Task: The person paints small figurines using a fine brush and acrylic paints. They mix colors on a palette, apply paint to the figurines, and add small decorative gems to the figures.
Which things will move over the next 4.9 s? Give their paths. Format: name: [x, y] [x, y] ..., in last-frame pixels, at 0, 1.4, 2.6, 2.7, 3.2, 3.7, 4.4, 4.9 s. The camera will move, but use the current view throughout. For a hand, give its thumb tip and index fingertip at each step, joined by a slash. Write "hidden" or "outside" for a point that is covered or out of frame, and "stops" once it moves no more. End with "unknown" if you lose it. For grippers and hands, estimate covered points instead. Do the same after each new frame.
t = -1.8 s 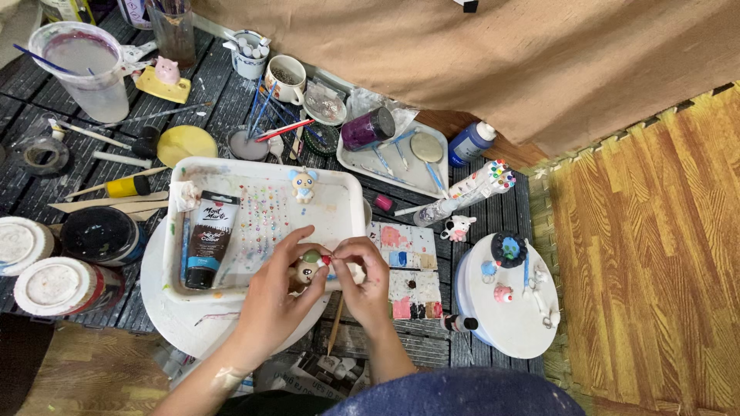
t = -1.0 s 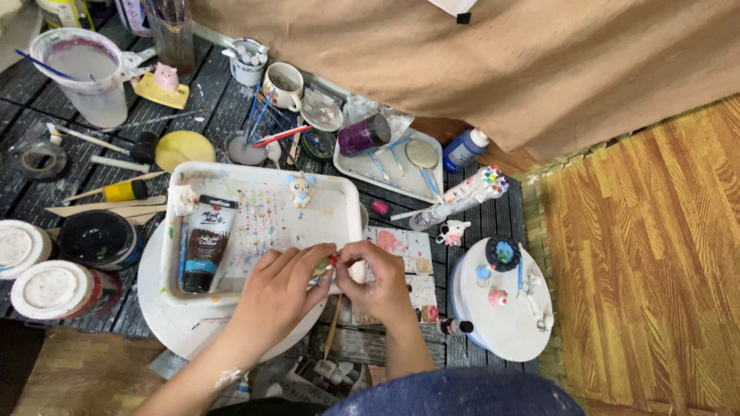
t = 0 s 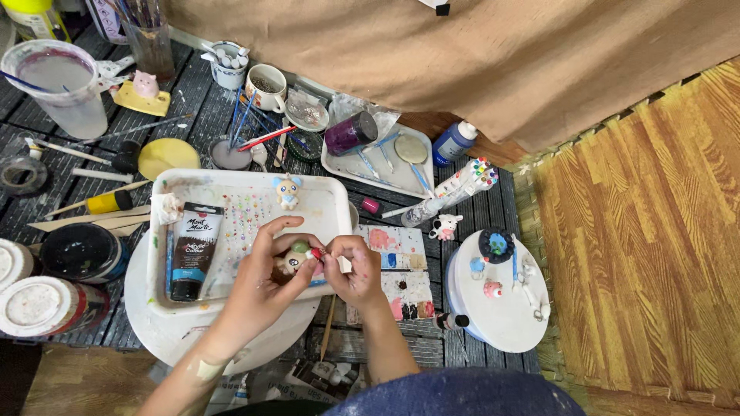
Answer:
left hand: [312, 264]/[298, 218] [313, 258]/[296, 230] [315, 273]/[304, 231] [315, 276]/[304, 230] [311, 279]/[310, 233] [308, 269]/[313, 250] [313, 276]/[316, 254] [318, 279]/[318, 255]
right hand: [328, 255]/[335, 250] [325, 245]/[327, 239] [325, 260]/[341, 241] [324, 262]/[344, 242] [321, 272]/[316, 258] [323, 259]/[321, 251] [325, 263]/[347, 256] [328, 265]/[340, 247]

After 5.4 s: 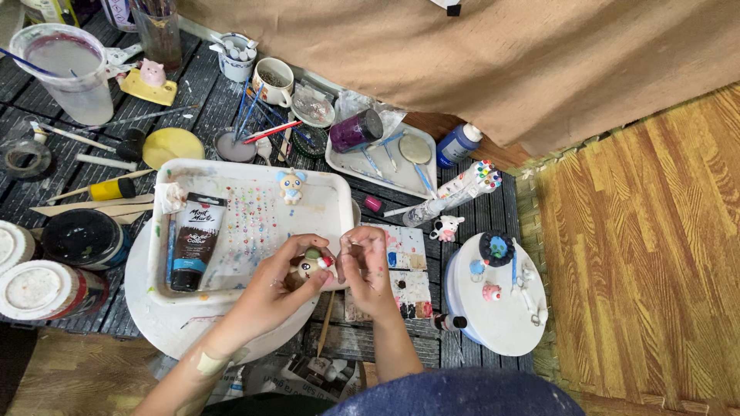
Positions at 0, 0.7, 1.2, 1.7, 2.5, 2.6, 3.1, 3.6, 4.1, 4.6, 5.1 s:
brown figurine with red hat: [308, 267] [316, 271] [314, 270] [319, 271] [317, 270] [318, 270] [313, 273] [289, 314] [315, 285] [329, 249] [326, 260]
large paint-stained white tray: [251, 231] [251, 231] [251, 231] [251, 231] [251, 231] [251, 231] [251, 231] [251, 231] [251, 231] [260, 248] [252, 260]
left hand: [323, 278]/[324, 247] [327, 284]/[329, 252] [322, 280]/[324, 247] [329, 286]/[330, 248] [326, 287]/[324, 243] [326, 286]/[327, 244] [322, 278]/[316, 244] [310, 276]/[300, 239] [308, 295]/[303, 265] [298, 324]/[295, 299] [282, 321]/[282, 307]
right hand: [344, 256]/[354, 239] [338, 274]/[348, 255] [347, 264]/[358, 248] [342, 268]/[356, 251] [337, 268]/[349, 254] [336, 268]/[347, 256] [335, 261]/[335, 246] [326, 238]/[323, 231] [351, 191]/[349, 189] [350, 162]/[350, 164] [341, 157]/[341, 157]

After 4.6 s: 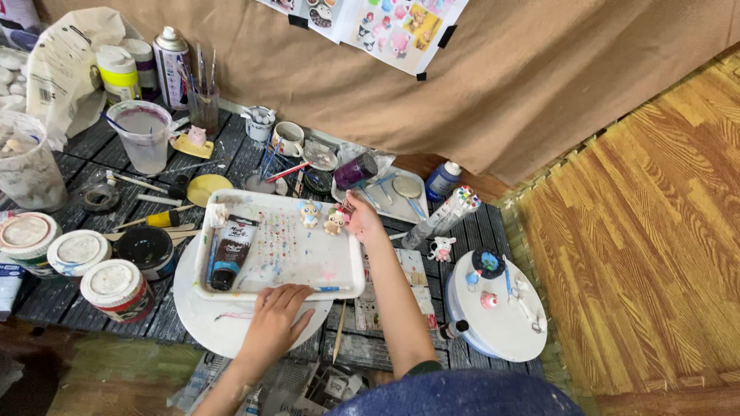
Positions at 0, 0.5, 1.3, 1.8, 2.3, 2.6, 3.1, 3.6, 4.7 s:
brown figurine with red hat: [336, 221] [337, 216] [335, 196] stops
large paint-stained white tray: [281, 245] [276, 246] [283, 258] [273, 256] [273, 256] [273, 256] [273, 256] [273, 256] [288, 227]
small crumpled white wad: [216, 215] [216, 215] [240, 203] [251, 203] [257, 232] [262, 228] [237, 227] [268, 239] [357, 184]
left hand: [311, 313]/[308, 290] [298, 309]/[298, 296] [250, 260]/[236, 239] [246, 223]/[237, 205] [262, 237]/[252, 227] [256, 236]/[251, 226] [230, 237]/[228, 221] [256, 239]/[257, 223] [307, 284]/[310, 272]
right hand: [350, 192]/[349, 194] [342, 187]/[342, 188] [251, 216]/[258, 191] [254, 215]/[255, 192] [265, 236]/[260, 223] [272, 229]/[268, 220] [243, 231]/[242, 218] [269, 245]/[271, 234] [362, 220]/[373, 203]

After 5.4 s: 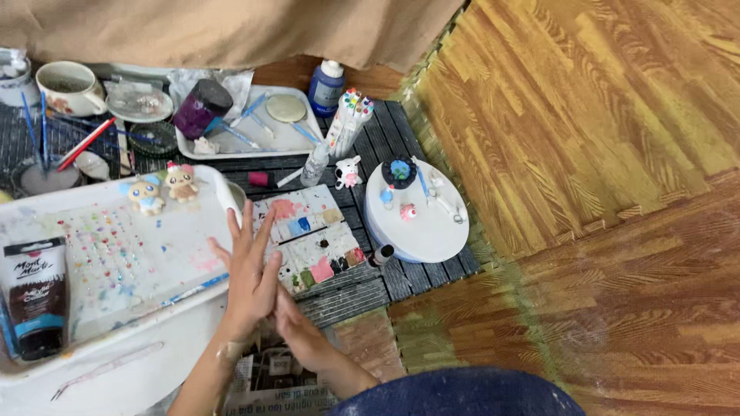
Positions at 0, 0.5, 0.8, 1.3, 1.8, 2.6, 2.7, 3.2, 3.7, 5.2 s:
small clear bottle: [377, 259] [377, 260] [366, 260] [312, 343] [260, 344] [246, 319] [246, 321] [244, 326] [255, 326] [249, 331]
black bottle cap: [386, 251] [388, 253] [391, 259] [324, 331] [269, 335] [254, 306] [253, 309] [249, 316] [266, 315] [262, 320]
flat paint-smeared palette: [306, 239] [306, 239] [306, 239] [306, 239] [302, 241] [299, 241] [300, 241] [301, 251] [308, 270] [292, 244]
left hand: [288, 250]/[280, 209] [210, 335]/[211, 315] [209, 355]/[201, 337] [307, 354]/[303, 320] [264, 348]/[255, 319] [256, 322]/[240, 294] [254, 321]/[239, 295] [255, 321]/[238, 304] [252, 333]/[239, 312] [250, 338]/[242, 315]
right hand: [282, 308]/[269, 266] [375, 254]/[386, 246] [368, 256]/[380, 257] [307, 332]/[320, 323] [280, 308]/[276, 290] [278, 307]/[280, 300] [281, 306]/[283, 299] [311, 320]/[325, 319] [373, 308]/[366, 304] [293, 294]/[306, 281]

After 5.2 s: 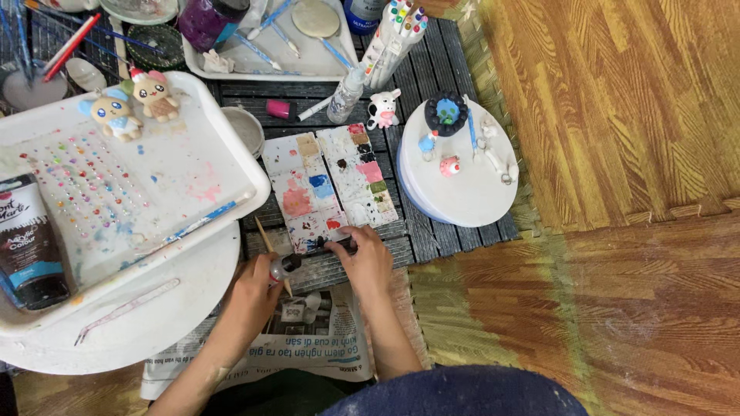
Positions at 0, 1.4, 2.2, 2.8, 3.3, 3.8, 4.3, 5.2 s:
small clear bottle: [279, 269] [281, 285] [191, 329] [99, 344] [215, 289] [236, 313] [236, 304] [286, 272]
black bottle cap: [293, 262] hidden hidden [100, 325] [159, 312] [205, 303] [249, 293] [303, 257]
flat paint-smeared palette: [330, 188] [356, 202] stops
left hand: [281, 282]/[273, 259] [304, 289]/[302, 279] [237, 316]/[209, 300] [145, 329]/[71, 316] [238, 295]/[189, 279] [272, 310]/[258, 278] [266, 301]/[248, 284] [304, 275]/[291, 257]
right hand: [327, 244]/[342, 232] [268, 269]/[279, 264] [169, 332]/[213, 315] [66, 336]/[125, 299] [187, 254]/[226, 253] [218, 303]/[244, 284] [243, 304]/[248, 275] [284, 269]/[291, 248]

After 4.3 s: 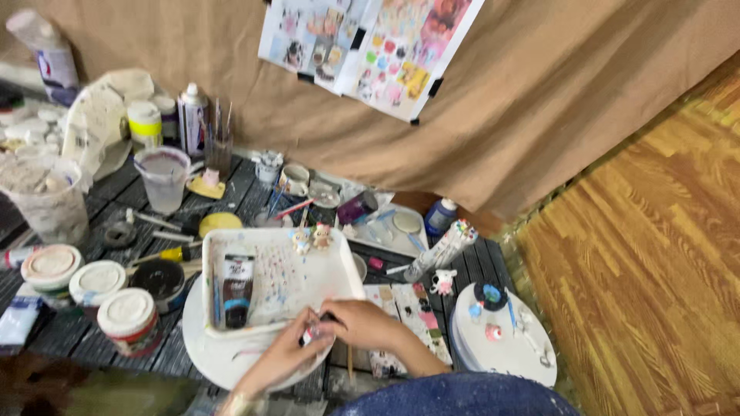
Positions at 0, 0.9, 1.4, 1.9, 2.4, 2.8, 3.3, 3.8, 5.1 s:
small clear bottle: [312, 334] [345, 332] [360, 339] [403, 331] [425, 329] [420, 322] [365, 293] [323, 277] [287, 305]
black bottle cap: [328, 319] [362, 317] [385, 327] [436, 318] [465, 316] [450, 338] [420, 373] [408, 358] hidden
wooden-handled fine brush: [350, 363] [350, 363] [350, 363] [350, 363] [350, 363] [350, 363] [350, 363] [349, 307] [327, 287]
left hand: [330, 340]/[321, 327] [354, 342]/[349, 326] [370, 353]/[364, 330] [407, 334]/[415, 331] [428, 323]/[439, 335] [427, 332]/[431, 316] [365, 292]/[370, 280] [328, 280]/[329, 264] [279, 290]/[299, 288]
right hand: [321, 327]/[327, 316] [350, 319]/[353, 318] [370, 337]/[370, 325] [426, 324]/[424, 310] [460, 325]/[466, 314] [444, 342]/[449, 334] [405, 364]/[419, 372] [349, 340]/[360, 335] [333, 309]/[334, 309]

